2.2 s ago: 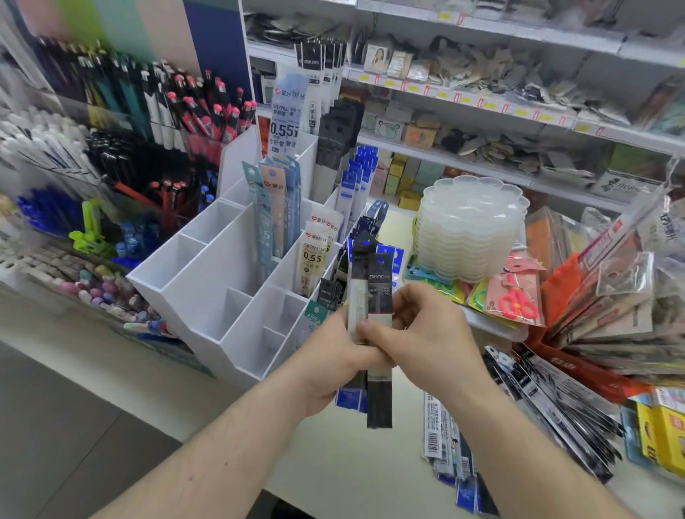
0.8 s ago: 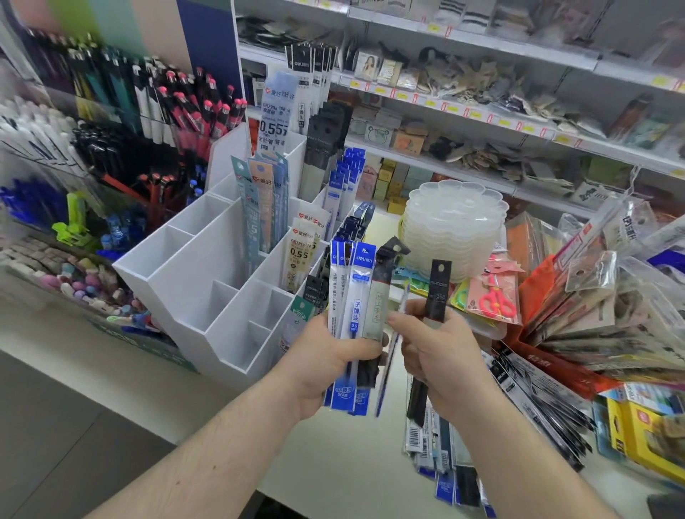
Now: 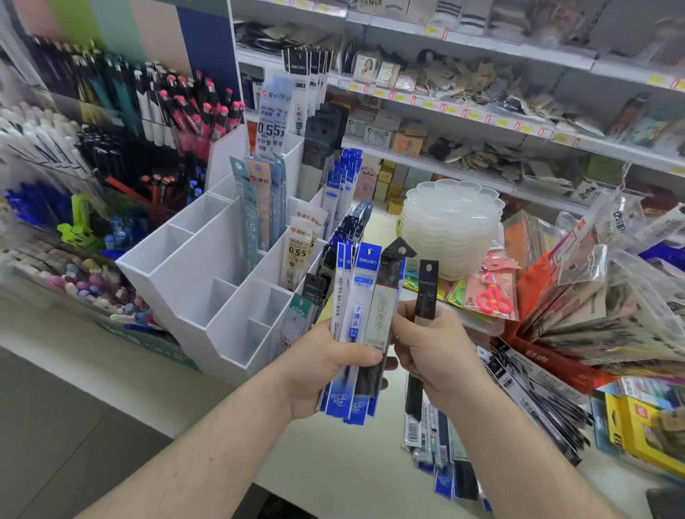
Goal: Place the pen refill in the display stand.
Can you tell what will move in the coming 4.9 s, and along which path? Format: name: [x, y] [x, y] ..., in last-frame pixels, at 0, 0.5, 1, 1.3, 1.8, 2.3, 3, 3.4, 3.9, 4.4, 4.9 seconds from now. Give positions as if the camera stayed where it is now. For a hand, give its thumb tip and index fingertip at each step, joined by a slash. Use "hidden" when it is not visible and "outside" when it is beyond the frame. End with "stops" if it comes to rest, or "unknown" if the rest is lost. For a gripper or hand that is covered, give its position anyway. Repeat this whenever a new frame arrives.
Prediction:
bundle of pen refill packs: [354, 326] [352, 323] [340, 313] [345, 317] [339, 312] [327, 301] [335, 300] [321, 278] [252, 249] [249, 254] [281, 249]
black pen refill pack: [422, 332] [421, 327] [418, 339] [387, 329] [387, 325] [407, 319] [376, 304] [358, 288] [358, 147] [314, 152] [292, 151]
black refill pack with pale label: [380, 318] [383, 316] [372, 322] [370, 325] [371, 322] [359, 314] [368, 313] [354, 298] [355, 151] [315, 152] hidden
left hand: [385, 356]/[383, 321] [387, 344]/[379, 317] [372, 338]/[359, 309] [379, 346]/[367, 311] [377, 339]/[365, 303] [357, 324]/[341, 297] [363, 334]/[350, 293] [344, 312]/[330, 272] [291, 269]/[270, 241] [284, 273]/[264, 246] [314, 276]/[303, 247]
right hand: [381, 309]/[383, 321] [373, 313]/[385, 318] [427, 287]/[382, 303] [381, 327]/[369, 296] [381, 305]/[365, 293] [413, 292]/[372, 296] [368, 288]/[347, 279] [353, 269]/[351, 272] [362, 138]/[360, 141] [301, 170]/[307, 180] [325, 185]/[329, 197]

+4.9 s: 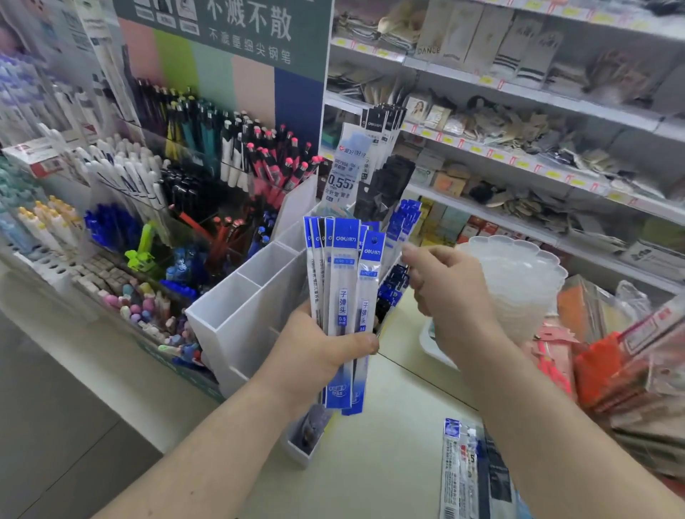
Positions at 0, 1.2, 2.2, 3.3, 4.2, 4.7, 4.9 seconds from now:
bundle of pen refill packs: [342, 308] [403, 320] [416, 343] [425, 364] [416, 361] [399, 347] [361, 306]
bunch of blue refill packs: [366, 316] [452, 354] [472, 365] [470, 373] [458, 372] [445, 365] [470, 318]
left hand: [375, 343]/[364, 308] [424, 357]/[445, 327] [449, 385]/[451, 333] [452, 411]/[451, 358] [444, 405]/[448, 358] [431, 387]/[426, 339] [386, 341]/[383, 315]
right hand: [397, 248]/[399, 261] [421, 321]/[423, 318] [439, 346]/[446, 329] [481, 331]/[450, 319] [476, 321]/[454, 335] [435, 328]/[424, 316] [460, 290]/[467, 301]

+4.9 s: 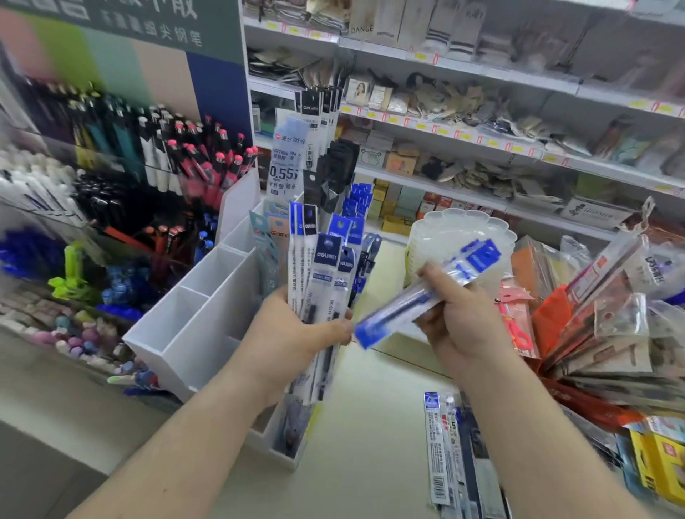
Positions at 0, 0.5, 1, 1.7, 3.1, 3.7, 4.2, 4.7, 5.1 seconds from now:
bundle of pen refill packs: [319, 300] [295, 301] [294, 303] [336, 325] [382, 368] [383, 374] [392, 378] [389, 375] [380, 367]
bunch of blue refill packs: [428, 293] [379, 222] [349, 227] [344, 238] stops
bunch of navy refill packs: hidden hidden hidden hidden [415, 394] [430, 409] [435, 410] [436, 402] [462, 383]
left hand: [349, 331]/[343, 305] [324, 333]/[316, 300] [325, 329]/[316, 302] [373, 351]/[361, 322] [407, 393]/[399, 356] [407, 398]/[408, 367] [418, 406]/[426, 373] [428, 400]/[416, 366] [403, 390]/[396, 361]
right hand: [415, 267]/[424, 277] [356, 218]/[367, 220] [334, 239]/[338, 239] [372, 254]/[372, 261] [415, 365]/[422, 366] [416, 374]/[411, 355] [415, 373]/[416, 362] [423, 377]/[415, 375] [451, 362]/[447, 377]

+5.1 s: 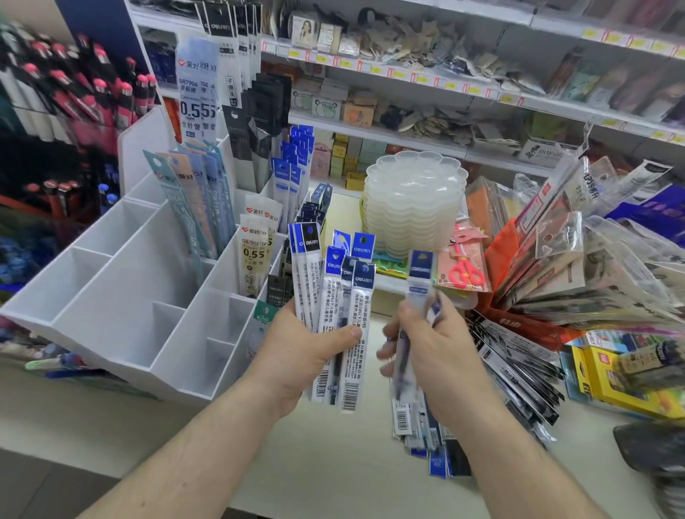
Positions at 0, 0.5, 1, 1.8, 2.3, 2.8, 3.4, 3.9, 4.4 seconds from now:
bundle of pen refill packs: [332, 316] [342, 313] [333, 314] [338, 312] [339, 311] [342, 305] [344, 310] stops
bunch of navy refill packs: [412, 321] [399, 322] [392, 331] [396, 329] [430, 305] [430, 299] [431, 295] [395, 306] [383, 315]
left hand: [356, 335]/[349, 308] [373, 329]/[365, 306] [366, 334]/[359, 308] [363, 330]/[365, 311] [361, 330]/[360, 308] [363, 318]/[361, 299] [395, 337]/[376, 329] [371, 322]/[367, 299] [383, 326]/[367, 298]
right hand: [401, 302]/[397, 317] [367, 314]/[370, 324] [372, 302]/[363, 305] [370, 311]/[370, 300] [407, 282]/[399, 284] [403, 282]/[398, 271] [404, 276]/[398, 267] [383, 274]/[382, 297] [379, 283]/[364, 290]

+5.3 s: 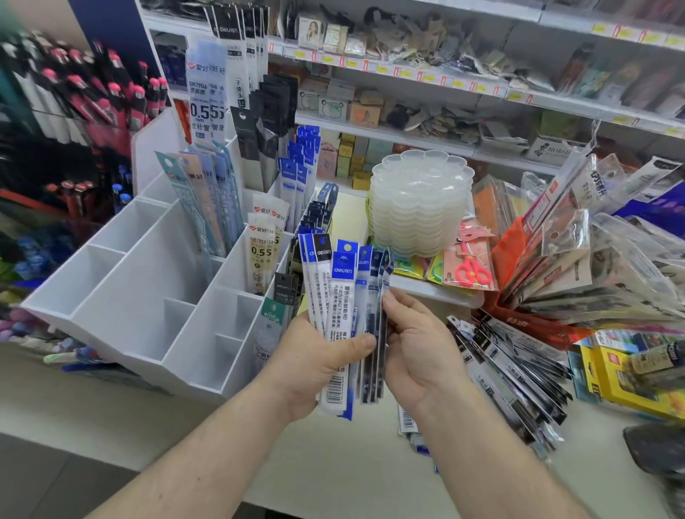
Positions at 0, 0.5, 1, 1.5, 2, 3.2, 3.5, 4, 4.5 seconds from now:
bundle of pen refill packs: [334, 321] [317, 308] [257, 279] [255, 287] [254, 288] [270, 290] [274, 294] [280, 304] [305, 320]
bunch of navy refill packs: [376, 324] [357, 319] [391, 247] [346, 211] [348, 209] [334, 214] [327, 219] [318, 225] [326, 222]
left hand: [377, 346]/[367, 310] [349, 337]/[345, 298] [295, 295]/[287, 282] [290, 297]/[276, 286] [288, 298]/[274, 287] [306, 297]/[287, 293] [309, 299]/[293, 297] [316, 305]/[300, 299] [345, 326]/[326, 308]
right hand: [376, 294]/[370, 287] [341, 305]/[333, 300] [394, 244]/[395, 245] [348, 210]/[347, 209] [348, 203]/[349, 212] [327, 209]/[330, 222] [324, 221]/[333, 229] [319, 252]/[316, 256] [332, 264]/[332, 272]

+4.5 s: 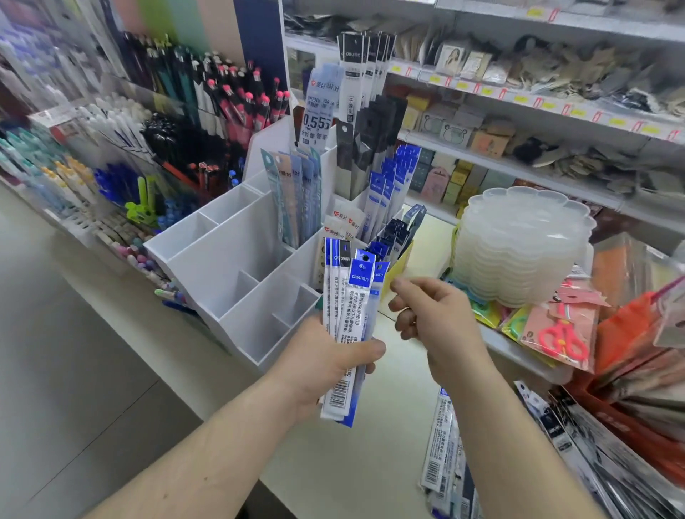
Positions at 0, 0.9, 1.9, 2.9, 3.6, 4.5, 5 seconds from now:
bundle of pen refill packs: [347, 326] [353, 329] [340, 333] [359, 323] [332, 332] [333, 334] [327, 330]
blue pen refill pack: [370, 310] [442, 347] [445, 359] [428, 359] [366, 319] [377, 321] [375, 314]
blue pen refill pack: [350, 332] [368, 340] [417, 353] [406, 334] [405, 347] [403, 337] [384, 322]
left hand: [383, 346]/[371, 323] [378, 349]/[384, 324] [371, 332]/[370, 329] [409, 373]/[377, 351] [372, 351]/[365, 330] [375, 360]/[367, 334] [362, 334]/[359, 318]
right hand: [389, 282]/[387, 289] [447, 311]/[435, 325] [406, 322]/[404, 326] [388, 330]/[395, 328] [404, 334]/[382, 315] [419, 303]/[382, 291] [388, 291]/[370, 290]

